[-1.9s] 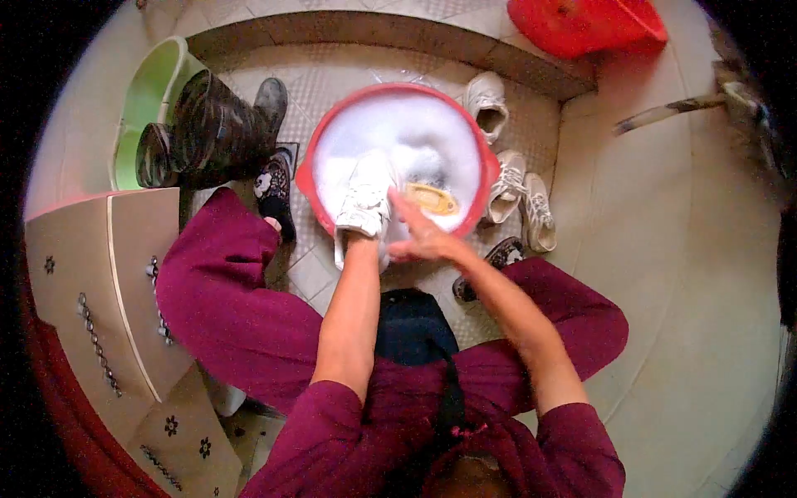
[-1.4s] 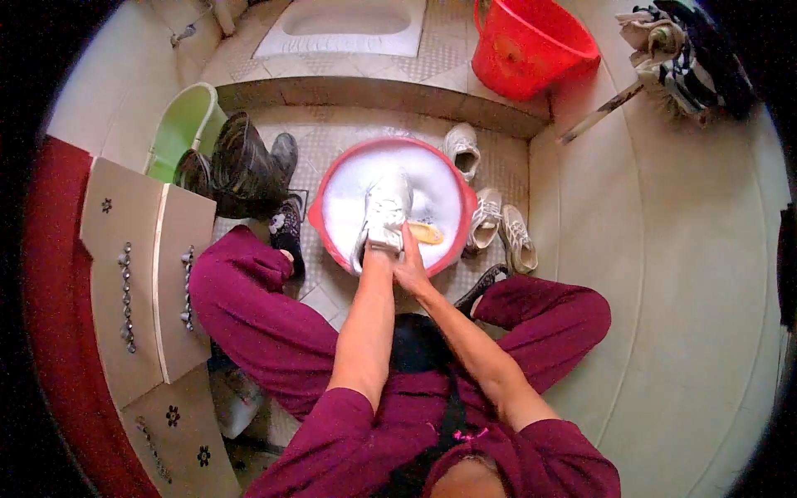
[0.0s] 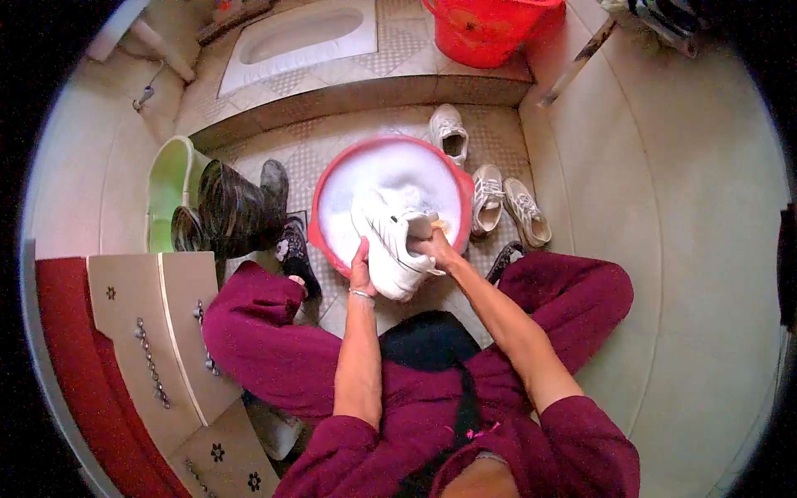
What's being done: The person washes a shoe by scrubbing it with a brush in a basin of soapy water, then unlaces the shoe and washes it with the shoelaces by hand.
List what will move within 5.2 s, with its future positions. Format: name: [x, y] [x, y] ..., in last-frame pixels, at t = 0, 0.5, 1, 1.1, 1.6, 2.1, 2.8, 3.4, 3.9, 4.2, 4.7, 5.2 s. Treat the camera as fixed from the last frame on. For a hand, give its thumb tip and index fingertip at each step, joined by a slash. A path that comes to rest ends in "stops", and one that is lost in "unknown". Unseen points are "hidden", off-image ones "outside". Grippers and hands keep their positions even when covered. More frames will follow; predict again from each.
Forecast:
white sneaker: [392, 243] [374, 235] [369, 198] [375, 194] [373, 199] [384, 224] [372, 233] [373, 235] [376, 226] [368, 223] [381, 230] [373, 221]
left hand: [370, 239]/[389, 233] [353, 235]/[378, 224] [374, 196]/[341, 195] [381, 195]/[346, 191] [382, 209]/[374, 216] [373, 214]/[392, 208] [351, 223]/[374, 212] [357, 223]/[374, 213] [360, 221]/[381, 212] [349, 220]/[376, 211] [361, 225]/[378, 217] [354, 220]/[380, 209]
right hand: [407, 244]/[403, 232] [409, 236]/[394, 232] [396, 214]/[386, 203] [403, 209]/[392, 194] [404, 206]/[395, 201] [379, 229]/[372, 219] [362, 241]/[357, 232] [376, 249]/[370, 243] [372, 236]/[363, 233] [373, 235]/[365, 230] unknown

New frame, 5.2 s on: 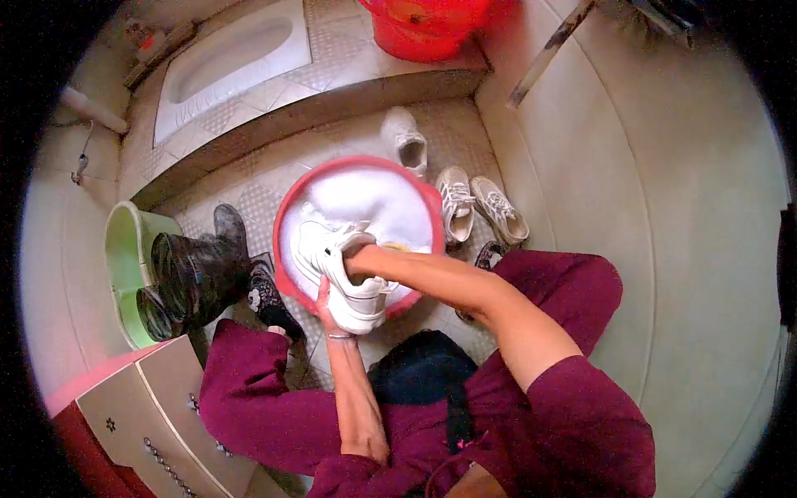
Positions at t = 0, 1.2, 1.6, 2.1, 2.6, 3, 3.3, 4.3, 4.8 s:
white sneaker: [341, 271] [346, 277] [340, 269] [338, 275] [348, 279] [350, 271] [345, 270] [323, 269] [340, 244]
left hand: [320, 276]/[345, 256] [324, 278]/[343, 262] [322, 276]/[340, 258] [320, 276]/[342, 256] [323, 278]/[342, 261] [334, 277]/[351, 262] [326, 275]/[342, 259] [310, 279]/[314, 262] [351, 253]/[314, 251]

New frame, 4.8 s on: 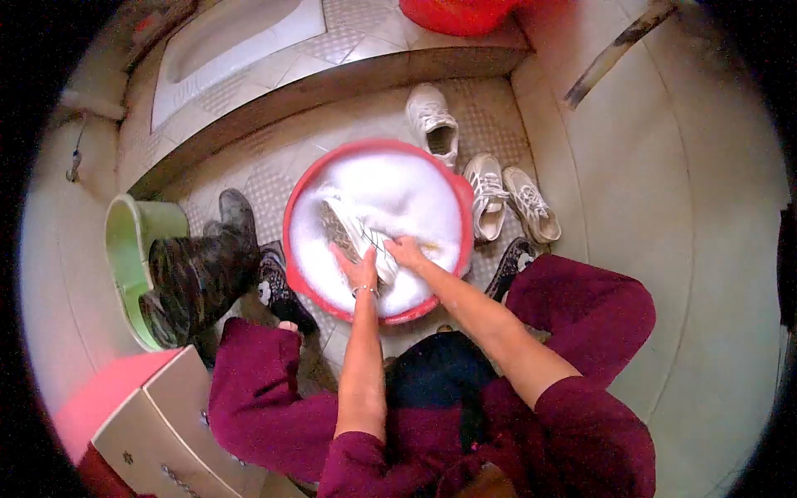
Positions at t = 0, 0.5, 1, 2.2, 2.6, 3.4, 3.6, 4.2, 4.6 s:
white sneaker: [359, 237] [358, 241] [327, 256] [372, 329] [379, 354] [379, 372] [378, 348] [385, 355] [389, 355]
white shoelace: hidden hidden hidden [374, 321] [372, 333] [373, 349] [378, 327] [378, 339] [387, 341]
left hand: [371, 249]/[330, 244] [361, 246]/[323, 238] [356, 301]/[278, 264] [354, 318]/[353, 312] [371, 344]/[363, 330] [382, 344]/[377, 336] [377, 335]/[372, 328] [375, 330]/[380, 330] [379, 335]/[380, 326]
right hand: [384, 246]/[388, 248] [386, 245]/[380, 246] [382, 258]/[361, 236] [375, 315]/[377, 319] [378, 335]/[375, 329] [378, 354]/[360, 328] [398, 327]/[386, 312] [383, 339]/[382, 343] [393, 345]/[392, 343]

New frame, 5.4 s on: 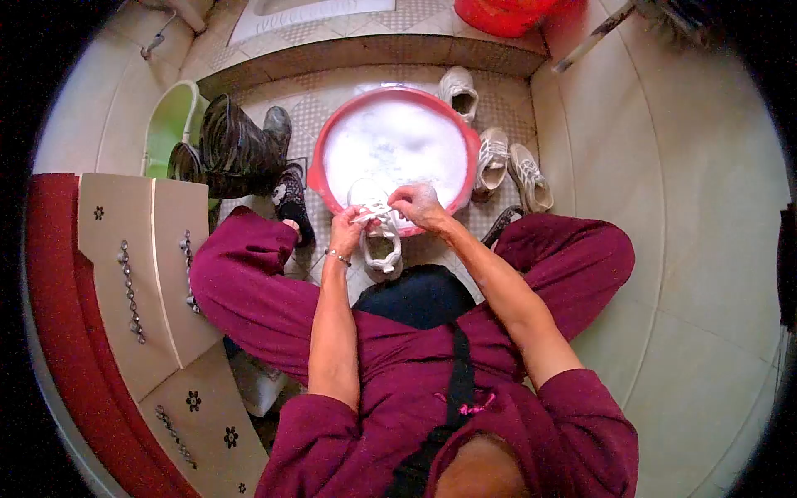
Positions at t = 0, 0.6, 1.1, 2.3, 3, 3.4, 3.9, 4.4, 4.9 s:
white sneaker: [379, 232] [378, 232] [379, 235] [381, 235] [383, 238] [383, 235] [381, 229] [379, 230] [394, 223]
white shoelace: [377, 212] [376, 210] [372, 212] [382, 214] [382, 216] [378, 211] [383, 205] [387, 200] [439, 167]
right hand: [392, 209]/[389, 206] [395, 197]/[394, 194] [382, 211]/[384, 215] [387, 210]/[389, 217] [385, 204]/[385, 209] [379, 208]/[381, 211] [397, 196]/[395, 194] [416, 163]/[414, 150] [514, 117]/[518, 97]

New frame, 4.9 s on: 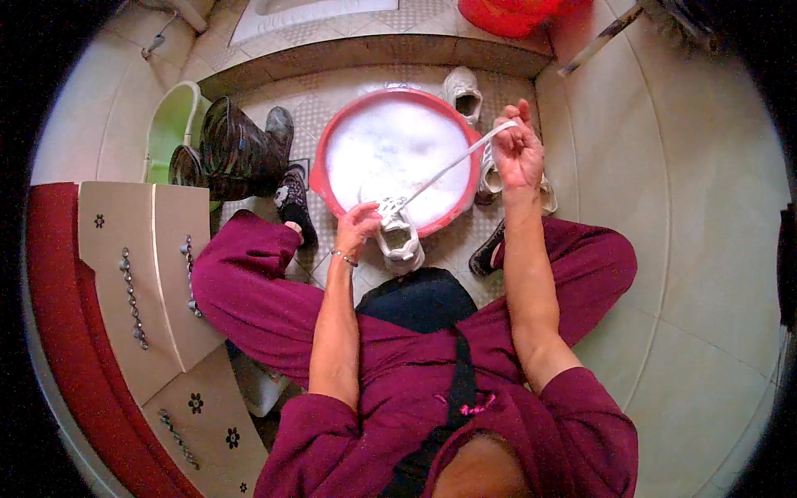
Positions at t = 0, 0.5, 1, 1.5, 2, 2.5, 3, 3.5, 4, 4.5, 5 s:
white shoelace: [442, 172] [419, 194] [398, 209] [382, 208] [398, 196] [395, 202] [396, 205] [398, 209] [374, 215] [377, 209] [397, 212]
left hand: [375, 223]/[375, 205] [359, 205]/[369, 208] [340, 214]/[316, 208] [383, 230]/[370, 218] [380, 231]/[368, 206] [388, 219]/[383, 200] [375, 207]/[373, 209] [389, 216]/[383, 215] [355, 204]/[360, 205] [360, 209]/[365, 209] [390, 213]/[394, 203]
right hand: [520, 123]/[524, 101] [471, 169]/[462, 126] [445, 206]/[420, 164] [413, 229]/[389, 192] [438, 178]/[450, 156] [410, 213]/[413, 210] [411, 215]/[416, 214] [414, 217]/[418, 213] [416, 218]/[418, 215] [416, 217]/[418, 214] [411, 222]/[413, 217]

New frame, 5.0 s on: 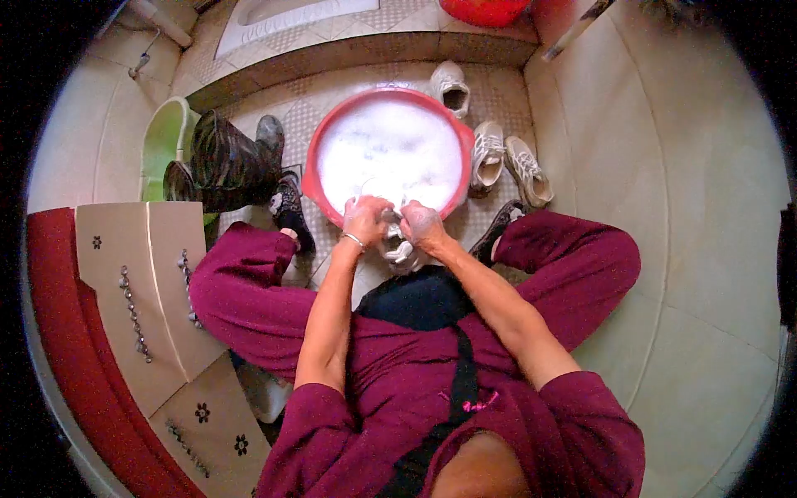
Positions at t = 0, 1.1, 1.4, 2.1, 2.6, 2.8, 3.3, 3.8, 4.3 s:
white sneaker: [394, 233] [389, 222] [390, 225] [382, 235] [385, 232] [384, 232] [384, 237] [381, 240] [376, 231]
white shoelace: [389, 212] [383, 211] [382, 215] [362, 223] [379, 213] [379, 213] [383, 204] [377, 212] [363, 205]
left hand: [382, 213]/[385, 203] [385, 234]/[381, 233] [378, 237]/[375, 236] [343, 216]/[338, 214] [376, 217]/[371, 217] [374, 210]/[369, 211] [381, 202]/[388, 198] [377, 187]/[384, 179] [348, 187]/[346, 180]
right hand: [403, 220]/[406, 215] [402, 225]/[405, 221] [405, 225]/[405, 203] [399, 232]/[393, 221] [398, 230]/[392, 224] [397, 236]/[387, 220] [394, 234]/[389, 224] stops

